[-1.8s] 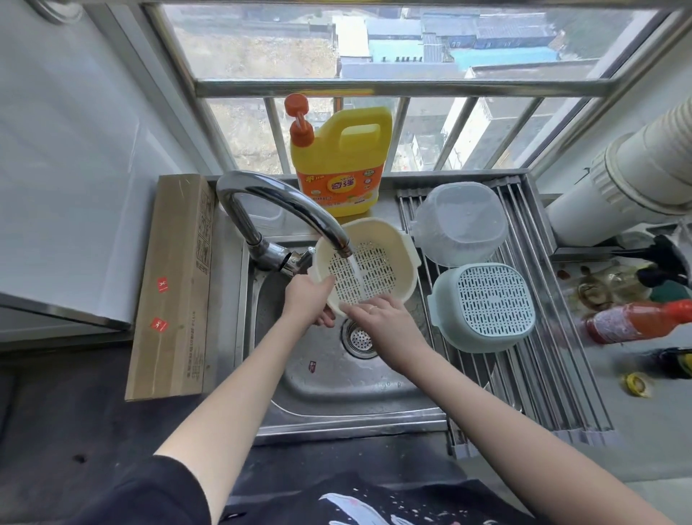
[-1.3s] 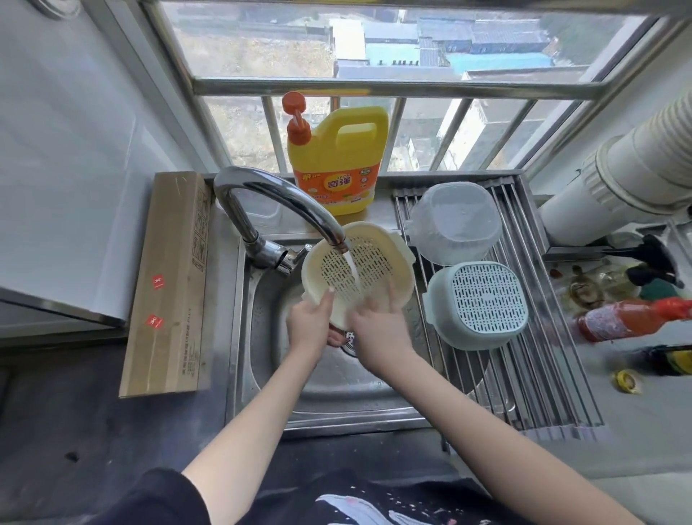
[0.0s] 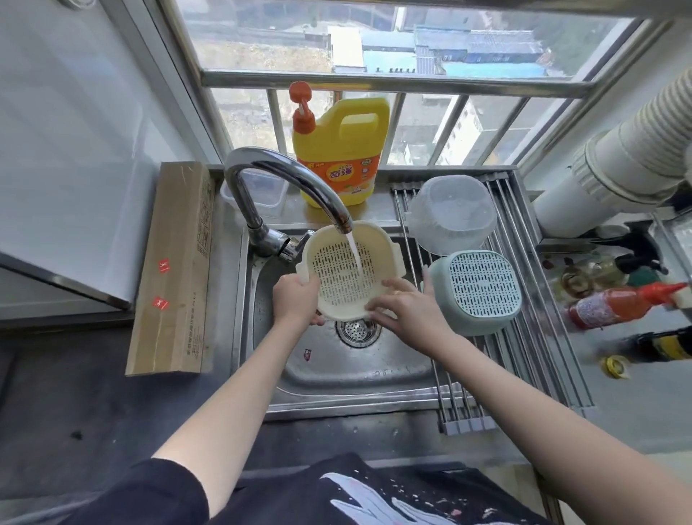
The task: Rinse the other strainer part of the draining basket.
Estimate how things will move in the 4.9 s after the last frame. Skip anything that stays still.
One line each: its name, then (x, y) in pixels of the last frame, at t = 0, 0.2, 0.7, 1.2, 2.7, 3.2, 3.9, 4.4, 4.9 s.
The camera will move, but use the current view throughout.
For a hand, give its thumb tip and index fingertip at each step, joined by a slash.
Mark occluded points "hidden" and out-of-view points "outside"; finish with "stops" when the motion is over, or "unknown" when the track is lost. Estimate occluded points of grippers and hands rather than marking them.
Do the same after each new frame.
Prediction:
cream plastic strainer basket: (350, 271) (344, 274) (372, 313) (340, 293) (345, 291) (348, 283) (343, 294) (351, 286) (343, 300)
left hand: (314, 276)/(318, 297) (308, 283)/(311, 301) (318, 274)/(317, 278) (321, 241)/(347, 261) (329, 231)/(338, 245) (322, 234)/(334, 243) (354, 232)/(357, 250) (353, 260)/(363, 254) (338, 251)/(345, 257)
right hand: (368, 317)/(368, 306) (372, 310)/(360, 306) (384, 268)/(392, 282) (345, 244)/(339, 258) (342, 249)/(343, 231) (361, 237)/(361, 237) (352, 245)/(353, 244) (353, 237)/(355, 254) (344, 291)/(340, 261)

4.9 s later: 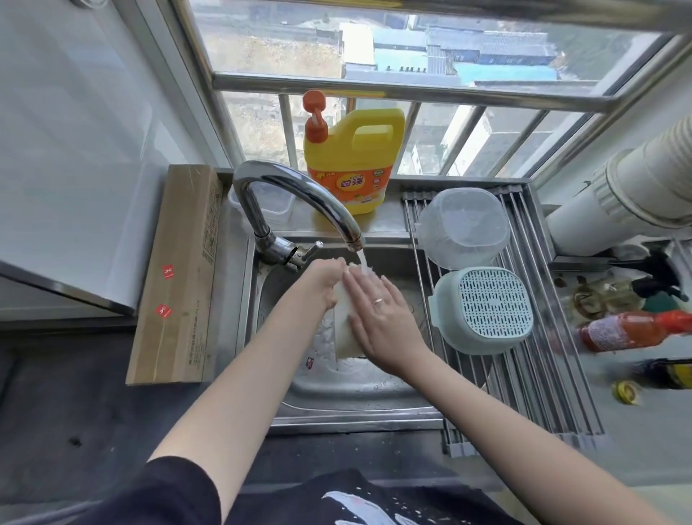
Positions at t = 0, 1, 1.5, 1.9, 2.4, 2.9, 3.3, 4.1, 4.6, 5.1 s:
cream plastic strainer basket: (349, 314) (347, 307) (343, 295) (347, 305) (351, 308) (357, 304) (372, 325) (361, 316) (379, 268) (342, 316)
left hand: (346, 261)/(353, 268) (352, 244)/(368, 256) (374, 249)/(387, 258) (343, 279)/(350, 289) (369, 244)/(370, 278) (362, 252)/(370, 268) (357, 265)/(379, 286) (349, 246)/(363, 265) (333, 241)/(356, 252) (352, 242)/(369, 249)
right hand: (352, 307)/(348, 274) (341, 287)/(342, 262) (356, 257)/(355, 239) (365, 262)/(362, 262) (368, 258)/(358, 268) (359, 254)/(358, 256) (365, 269)/(362, 270) (352, 266)/(350, 248) (345, 277)/(338, 260) (348, 259)/(353, 264)

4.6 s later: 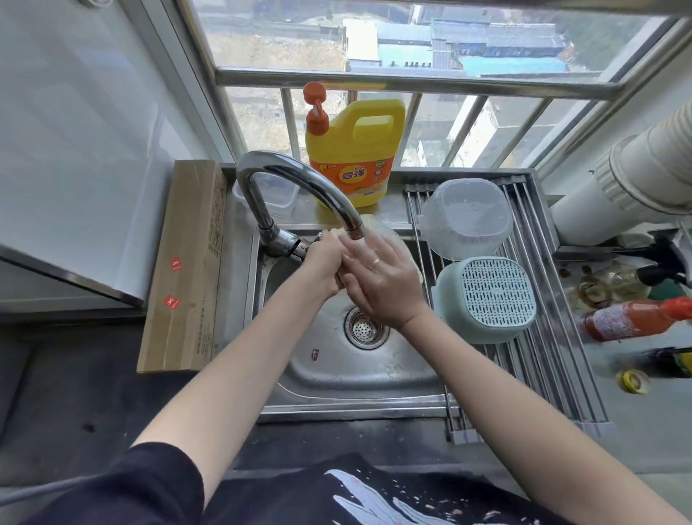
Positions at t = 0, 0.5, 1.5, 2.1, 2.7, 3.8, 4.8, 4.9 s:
cream plastic strainer basket: (381, 258) (344, 305) (349, 302) (363, 300) (363, 299) (364, 292) (358, 289) (352, 289)
left hand: (336, 233)/(358, 243) (354, 233)/(371, 240) (342, 233)/(358, 250) (351, 247)/(350, 281) (376, 247)/(391, 273) (334, 240)/(359, 257) (307, 274)/(341, 278) (298, 264)/(335, 272)
right hand: (347, 265)/(340, 250) (349, 248)/(355, 254) (353, 263)/(347, 242) (372, 239)/(372, 246) (379, 255)/(368, 267) (401, 267)/(389, 268) (402, 266)/(382, 285) (394, 256)/(374, 281)

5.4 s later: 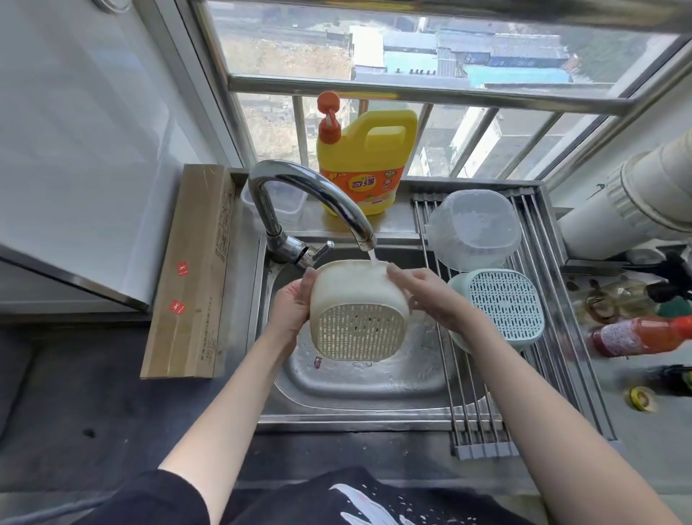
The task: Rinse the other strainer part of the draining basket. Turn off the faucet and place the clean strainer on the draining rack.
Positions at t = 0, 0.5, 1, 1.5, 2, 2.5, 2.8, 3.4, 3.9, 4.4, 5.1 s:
cream plastic strainer basket: (360, 310) (394, 326) (395, 317) (378, 362) (388, 354) (396, 360) (392, 348) (373, 351) (381, 348) (383, 370) (496, 415)
chrome faucet lever: (323, 251) (323, 251) (323, 251) (324, 247) (310, 232) (312, 244) stops
left hand: (319, 263)/(332, 287) (376, 287)/(358, 284) (361, 311)/(386, 264) (327, 245)/(334, 239) (305, 232)/(312, 230) (268, 222)/(301, 222) (320, 249)/(331, 290) (382, 357)/(372, 315) (308, 298)/(323, 297) (350, 318)/(353, 322) (482, 412)/(453, 403)
right hand: (385, 265)/(382, 295) (423, 313)/(400, 317) (441, 313)/(417, 320) (391, 364)/(418, 382) (421, 348)/(413, 367) (432, 364)/(403, 360) (420, 366)/(396, 358) (383, 381)/(379, 291) (383, 374)/(407, 317) (417, 340)/(431, 344) (528, 366)/(511, 376)

